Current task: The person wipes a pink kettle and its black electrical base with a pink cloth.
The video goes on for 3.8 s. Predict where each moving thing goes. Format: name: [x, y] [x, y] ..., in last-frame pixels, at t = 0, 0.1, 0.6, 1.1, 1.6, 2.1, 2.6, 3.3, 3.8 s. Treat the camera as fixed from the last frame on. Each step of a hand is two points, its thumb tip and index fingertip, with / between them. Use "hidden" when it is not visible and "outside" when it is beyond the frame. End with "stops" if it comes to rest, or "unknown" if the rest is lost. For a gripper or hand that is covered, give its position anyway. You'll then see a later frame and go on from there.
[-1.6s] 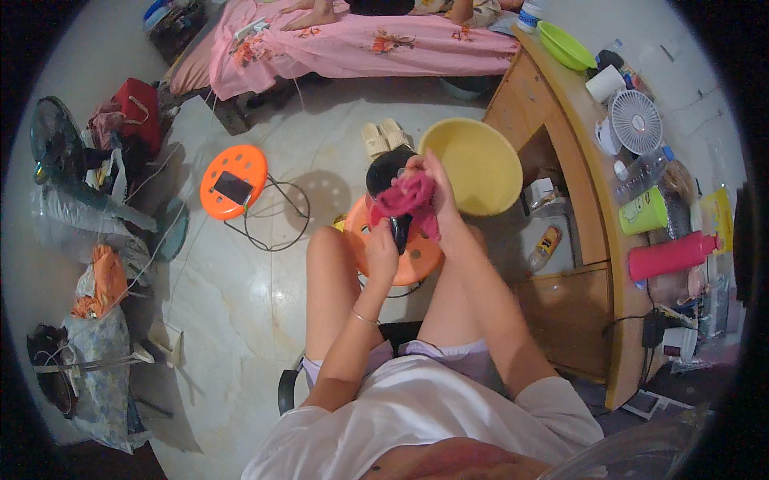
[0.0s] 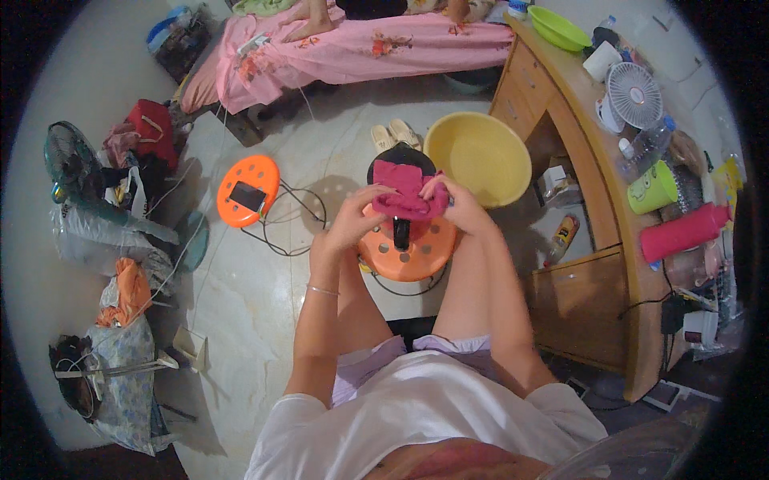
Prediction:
pink cloth: [406, 192] [408, 197] [416, 183] [407, 203] [399, 196] [394, 207] [388, 178] [398, 177] [404, 168]
left hand: [386, 213]/[393, 193] [387, 223]/[396, 202] [393, 165]/[381, 159] [378, 234]/[391, 224] [388, 238]/[396, 228] [386, 238]/[399, 207] [361, 159]/[368, 155] [377, 168]/[374, 155] [368, 162]/[365, 151]
right hand: [428, 209]/[428, 194] [427, 224]/[430, 206] [439, 181]/[441, 177] [450, 212]/[446, 197] [418, 228]/[410, 216] [420, 208]/[400, 170] [411, 182]/[412, 163] [383, 169]/[386, 152] [382, 159]/[385, 144]

